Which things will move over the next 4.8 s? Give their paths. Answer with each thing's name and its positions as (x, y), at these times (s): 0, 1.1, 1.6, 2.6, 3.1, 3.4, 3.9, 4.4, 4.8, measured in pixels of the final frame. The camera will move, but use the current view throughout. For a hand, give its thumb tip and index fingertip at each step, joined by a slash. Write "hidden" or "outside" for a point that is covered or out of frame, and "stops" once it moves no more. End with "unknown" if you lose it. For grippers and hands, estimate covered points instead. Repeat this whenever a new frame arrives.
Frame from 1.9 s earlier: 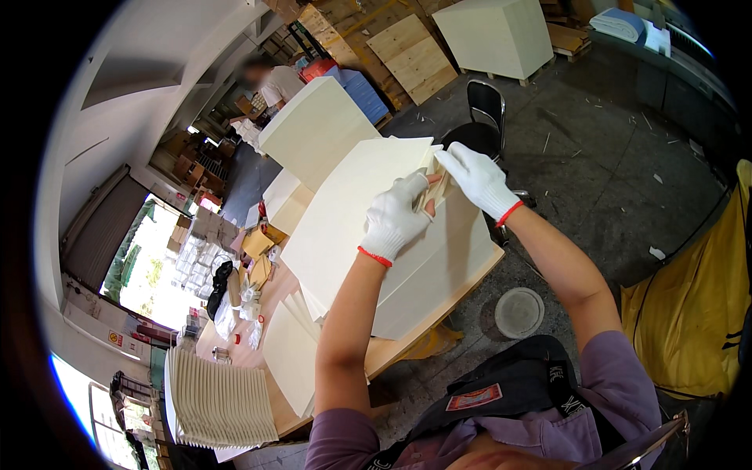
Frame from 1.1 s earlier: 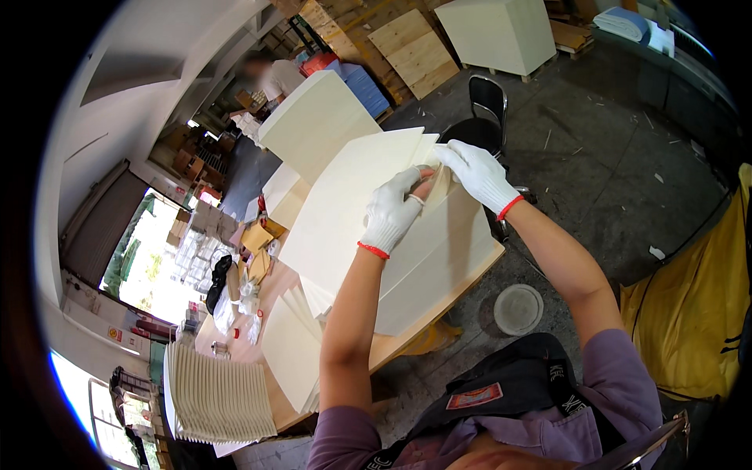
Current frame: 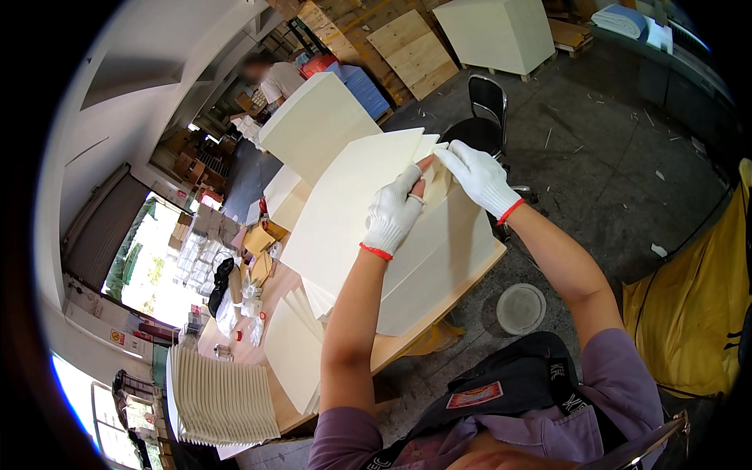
bunch of cream paper sheets: (350, 208) (349, 210) (340, 219) (299, 304) (266, 360) (283, 358) (291, 350) stops
left hand: (424, 185)/(428, 170) (435, 194)/(435, 176) (418, 206)/(412, 182) (322, 365)/(318, 352) (304, 390)/(300, 388) (317, 384)/(311, 381) (340, 394)/(339, 387) (403, 235)/(409, 218) (418, 190)/(420, 183)
right hand: (441, 151)/(448, 157) (444, 150)/(455, 159) (416, 165)/(408, 173) (379, 220)/(374, 215) (309, 357)/(321, 357) (324, 351)/(334, 355) (411, 362)/(413, 371) (490, 164)/(495, 173) (442, 177)/(466, 167)

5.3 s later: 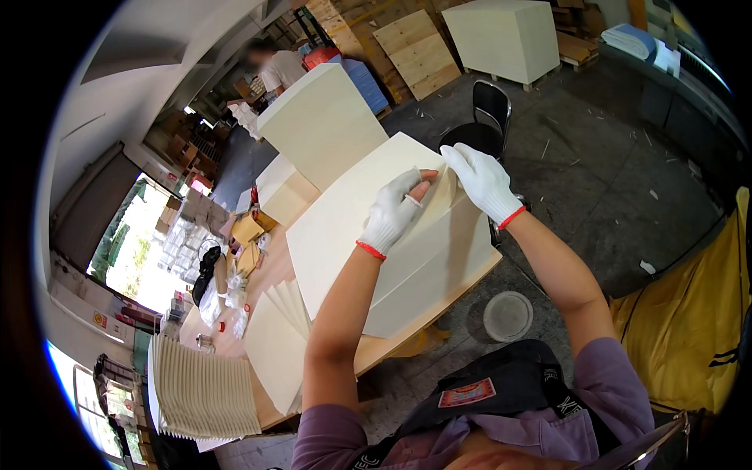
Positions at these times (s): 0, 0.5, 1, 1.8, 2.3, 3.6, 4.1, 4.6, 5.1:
left hand: (426, 191)/(428, 179) (425, 193)/(425, 168) (430, 193)/(431, 174) (428, 191)/(430, 178) (436, 201)/(440, 177) (434, 192)/(432, 173) (437, 198)/(435, 182) stops

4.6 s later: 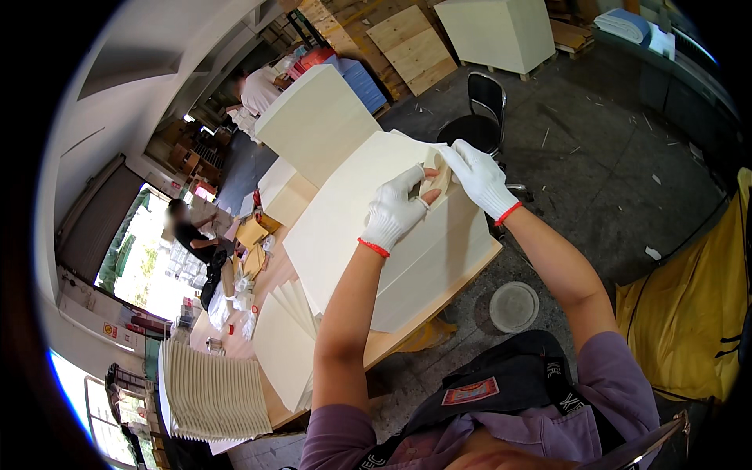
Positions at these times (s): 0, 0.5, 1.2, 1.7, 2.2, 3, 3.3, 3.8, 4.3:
right hand: (444, 148)/(455, 163) (444, 148)/(457, 165) (451, 177)/(468, 171) (444, 151)/(453, 165) (443, 151)/(454, 164) (445, 152)/(455, 163) (445, 151)/(454, 164) (445, 152)/(458, 166) (460, 158)/(478, 168)

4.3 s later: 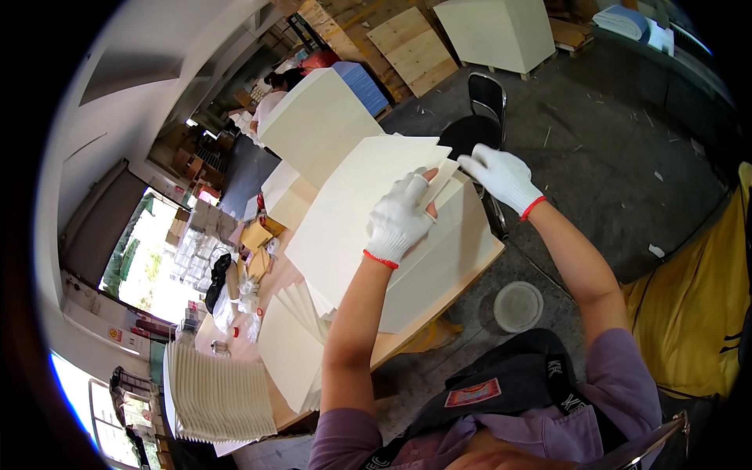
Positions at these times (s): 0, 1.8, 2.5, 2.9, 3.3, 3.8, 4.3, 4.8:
bunch of cream paper sheets: (354, 211) (354, 207) (353, 207) (352, 209) (358, 213) (405, 256) (242, 319) (285, 352)
left hand: (430, 202)/(434, 178) (432, 194)/(431, 178) (430, 193)/(436, 175) (426, 192)/(432, 169) (401, 276)/(397, 258) (370, 320)/(379, 306) (276, 391)/(268, 381) (304, 385)/(300, 384)
right hand: (460, 159)/(478, 168) (445, 155)/(454, 165) (445, 153)/(454, 166) (444, 155)/(449, 171) (409, 195)/(407, 203) (512, 194)/(507, 198) (307, 344)/(312, 338) (312, 357)/(328, 360)

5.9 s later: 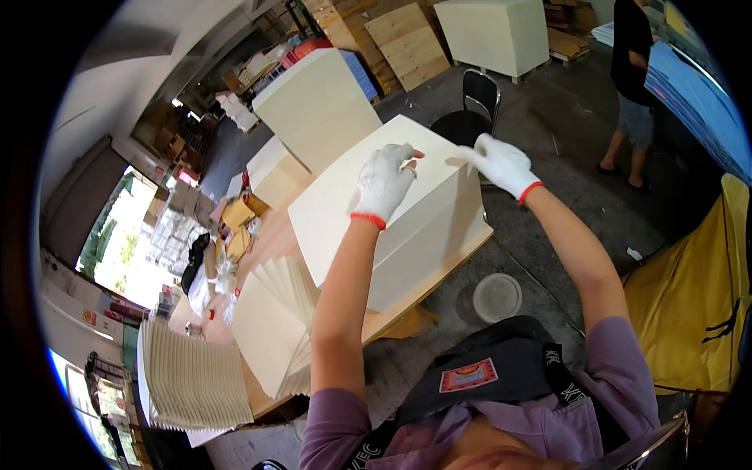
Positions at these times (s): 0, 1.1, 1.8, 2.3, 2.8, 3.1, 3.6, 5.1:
left hand: (415, 169)/(416, 159) (435, 168)/(433, 151) (435, 170)/(434, 154) (440, 176)/(435, 162) (438, 172)/(436, 155) (439, 173)/(437, 156) (436, 157)/(433, 130) (442, 170)/(440, 154)
right hand: (462, 152)/(484, 156) (452, 134)/(460, 148) (453, 135)/(461, 147) unknown

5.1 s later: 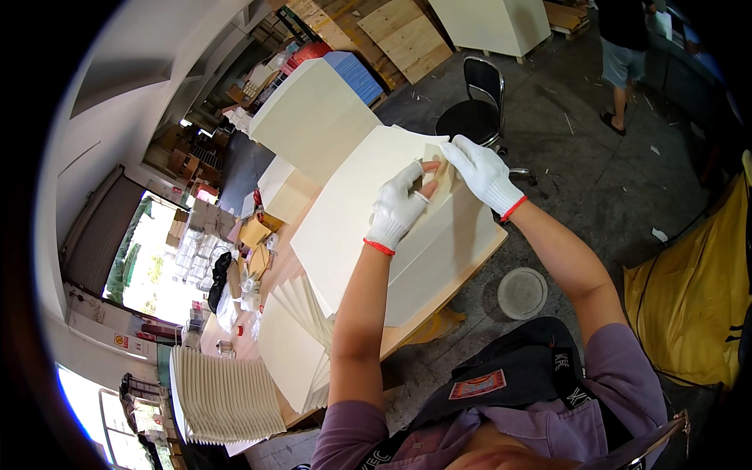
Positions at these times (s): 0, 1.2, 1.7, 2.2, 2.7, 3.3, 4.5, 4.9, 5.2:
right hand: (444, 147)/(450, 155) (446, 145)/(457, 159) (446, 149)/(455, 157) (448, 149)/(455, 154) (448, 171)/(463, 162) (448, 151)/(448, 154) stops

